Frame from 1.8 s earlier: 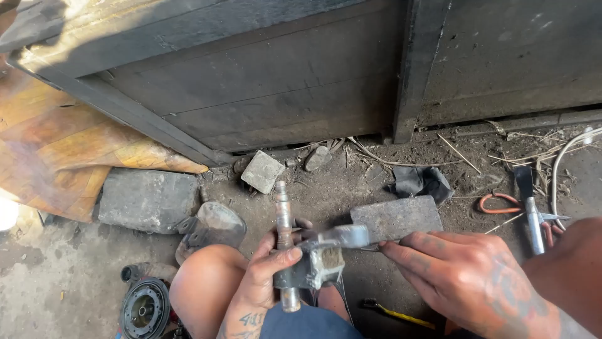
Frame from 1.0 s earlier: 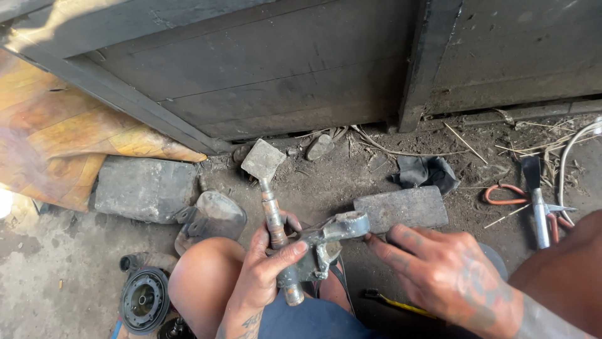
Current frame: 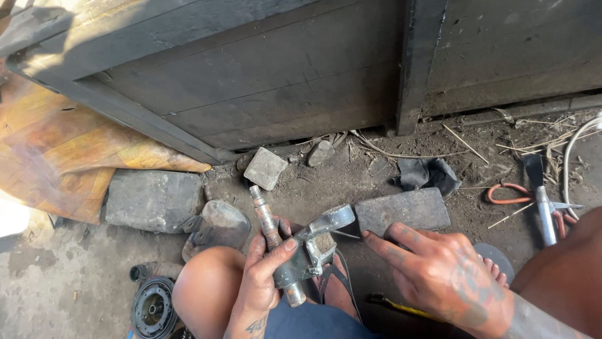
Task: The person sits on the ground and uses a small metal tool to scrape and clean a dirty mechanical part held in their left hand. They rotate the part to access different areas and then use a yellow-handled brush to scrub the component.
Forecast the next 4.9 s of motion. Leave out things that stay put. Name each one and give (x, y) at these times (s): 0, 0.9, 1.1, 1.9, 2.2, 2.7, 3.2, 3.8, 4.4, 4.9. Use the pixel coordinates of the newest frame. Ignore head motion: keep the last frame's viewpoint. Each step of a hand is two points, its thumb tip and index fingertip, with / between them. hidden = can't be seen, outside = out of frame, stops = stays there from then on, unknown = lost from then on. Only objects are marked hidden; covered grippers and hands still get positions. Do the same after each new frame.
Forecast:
grey metal suspension arm with axle: (301, 248) (312, 251) (315, 248) (308, 245) (309, 246) (309, 248) (327, 246) (330, 244) (319, 250) (316, 248)
small black-handled screwdriver: (359, 237) hidden hidden (367, 234) (358, 242) (362, 238) (368, 246) (379, 237) (379, 246) (368, 253)
left hand: (292, 241)/(287, 229) (309, 250)/(301, 237) (308, 245)/(302, 233) (299, 240)/(291, 232) (301, 241)/(294, 233) (299, 242)/(291, 233) (326, 241)/(316, 233) (328, 240)/(319, 234) (315, 250)/(303, 241) (312, 253)/(297, 243)
right hand: (394, 259)/(369, 235) (386, 266)/(352, 247) (378, 263)/(356, 246) (399, 257)/(378, 234) (388, 264)/(366, 241) (395, 262)/(371, 237) (398, 265)/(374, 249) (405, 248)/(383, 235) (411, 261)/(386, 245) (401, 269)/(372, 251)

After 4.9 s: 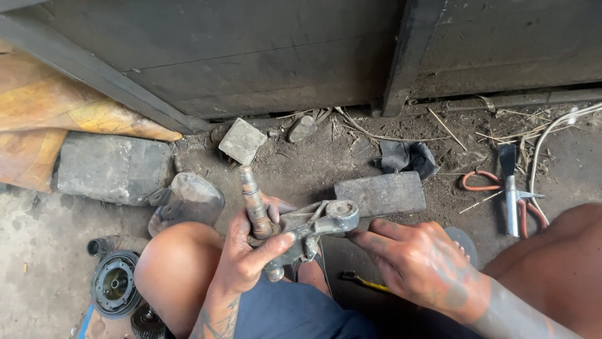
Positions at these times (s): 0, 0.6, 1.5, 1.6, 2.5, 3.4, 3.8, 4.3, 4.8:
grey metal suspension arm with axle: (293, 231) (280, 246) (297, 250) (296, 246) (300, 234) (303, 239) (288, 236) (288, 224) (284, 226)
small black-handled screwdriver: (346, 236) (352, 249) hidden hidden hidden hidden (364, 243) (356, 237) (353, 232)
left hand: (289, 236)/(273, 224) (266, 258)/(257, 232) (289, 270)/(270, 246) (290, 264)/(270, 240) (299, 251)/(282, 228) (302, 255)/(283, 233) (285, 253)/(263, 230) (291, 234)/(271, 218) (283, 226)/(270, 216)
right hand: (379, 253)/(351, 235) (376, 265)/(360, 247) (378, 277)/(369, 269) (375, 273)/(376, 272) (374, 261)/(365, 256) (356, 275)/(350, 269) (376, 257)/(364, 237) (375, 258)/(361, 237) (376, 258)/(360, 233)

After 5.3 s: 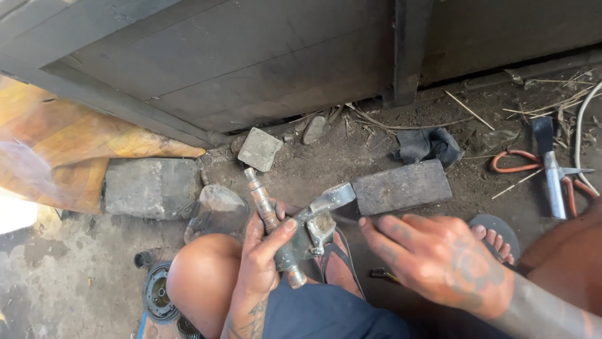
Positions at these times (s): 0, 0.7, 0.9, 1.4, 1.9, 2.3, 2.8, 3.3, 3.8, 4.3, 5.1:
grey metal suspension arm with axle: (295, 232) (303, 233) (301, 230) (301, 243) (303, 242) (300, 240) (300, 242) (294, 241) (302, 239) (305, 243) (282, 243)
small black-handled screwdriver: (358, 223) (351, 231) (348, 231) (354, 238) (361, 246) (368, 253) (361, 250) (361, 250) (366, 243) (374, 246) (386, 250)
left hand: (292, 221)/(283, 218) (292, 228)/(283, 218) (288, 226)/(281, 217) (288, 250)/(282, 232) (291, 251)/(282, 231) (286, 247)/(276, 229) (288, 249)/(278, 234) (281, 249)/(270, 233) (295, 253)/(278, 239) (299, 257)/(282, 239) (272, 258)/(259, 237)
right hand: (386, 250)/(367, 225) (374, 255)/(357, 233) (374, 263)/(355, 237) (365, 276)/(357, 252) (362, 268)/(370, 248) (373, 267)/(363, 250) (377, 276)/(371, 257) (381, 281)/(362, 250) (379, 261)/(390, 265) (389, 259)/(393, 261) (392, 272)/(372, 234)

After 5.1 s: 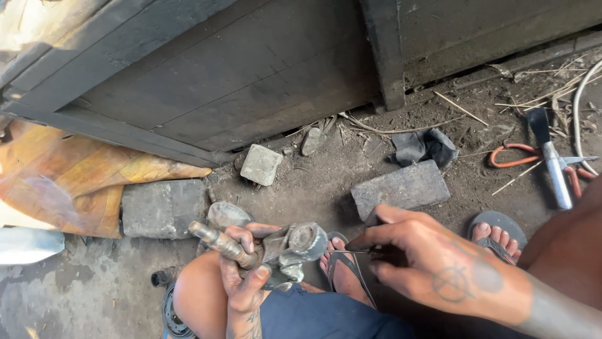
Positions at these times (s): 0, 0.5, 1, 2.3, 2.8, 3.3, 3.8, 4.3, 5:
grey metal suspension arm with axle: (273, 250) (266, 263) (279, 270) (280, 261) (279, 267) (275, 271) (264, 277) (269, 276) (321, 202)
small black-handled screwdriver: (373, 251) (366, 266) (359, 279) hidden hidden (330, 292) (323, 293) (323, 286) (498, 163)
left hand: (262, 266)/(251, 247) (256, 281)/(245, 258) (267, 286)/(258, 259) (266, 269)/(264, 240) (263, 275)/(260, 250) (261, 282)/(259, 256) (249, 289)/(246, 261) (254, 289)/(251, 260) (327, 203)/(317, 200)
right hand: (381, 273)/(360, 237) (370, 279)/(345, 263) (341, 292)/(332, 287) (350, 299)/(329, 284) (341, 307)/(334, 299) (331, 305)/(336, 296) (341, 318)/(324, 296) (337, 314)/(322, 299) (487, 175)/(479, 154)

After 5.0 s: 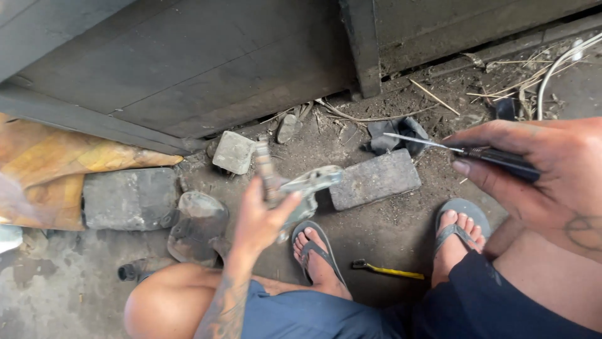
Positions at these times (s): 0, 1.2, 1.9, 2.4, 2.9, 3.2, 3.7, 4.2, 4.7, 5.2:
grey metal suspension arm with axle: (293, 191) (361, 173) (341, 182) (258, 203) (278, 189) (289, 188) (303, 195) (299, 198) (300, 202) (300, 205)
small black-handled screwdriver: (468, 152) (480, 155) (475, 142) (467, 138) (425, 181) (380, 170) (339, 175) (348, 171) (336, 194) (341, 201)
left hand: (299, 193)/(289, 189) (355, 182)/(355, 163) (344, 192)/(330, 175) (240, 198)/(248, 182) (258, 180)/(290, 166) (267, 178)/(299, 164) (283, 181)/(319, 173) (287, 185)/(306, 179) (298, 197)/(293, 186) (297, 207)/(288, 194)
right hand: (456, 165)/(449, 143) (471, 170)/(466, 144) (467, 156)/(464, 132) (482, 152)/(466, 132) (432, 190)/(415, 177) (386, 184)/(382, 167) (363, 187)/(339, 168) (382, 176)/(350, 164) (383, 200)/(346, 185) (380, 226)/(347, 200)

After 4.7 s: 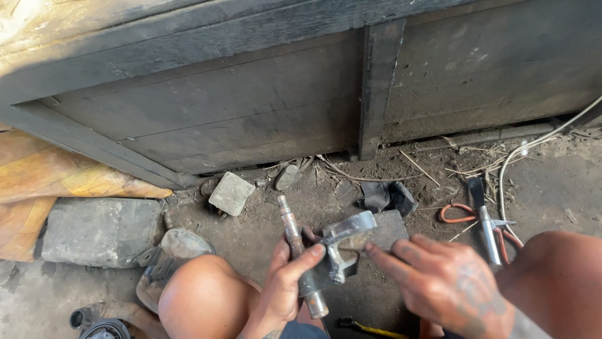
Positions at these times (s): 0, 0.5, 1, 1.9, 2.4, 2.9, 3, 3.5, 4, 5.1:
grey metal suspension arm with axle: (320, 254) (325, 258) (324, 261) (311, 267) (321, 269) (339, 267) (340, 267) (307, 270) (313, 276) (313, 266)
small black-handled screwdriver: (362, 250) (364, 257) (364, 270) (387, 243) (371, 273) (391, 257) (395, 254) (414, 239) (376, 282) (342, 269)
left hand: (320, 249)/(312, 238) (324, 259)/(313, 246) (325, 269)/(311, 246) (309, 275)/(295, 249) (321, 280)/(304, 252) (342, 282)/(325, 257) (351, 286)/(330, 257) (311, 290)/(281, 274) (321, 297)/(307, 292) (325, 278)/(309, 291)
right hand: (405, 260)/(374, 243) (400, 285)/(372, 257) (400, 296)/(371, 269) (424, 268)/(397, 244) (400, 290)/(378, 273) (386, 305)/(353, 285) (388, 304)/(365, 296) (418, 242)/(408, 236) (390, 302)/(371, 277) (366, 305)/(342, 273)

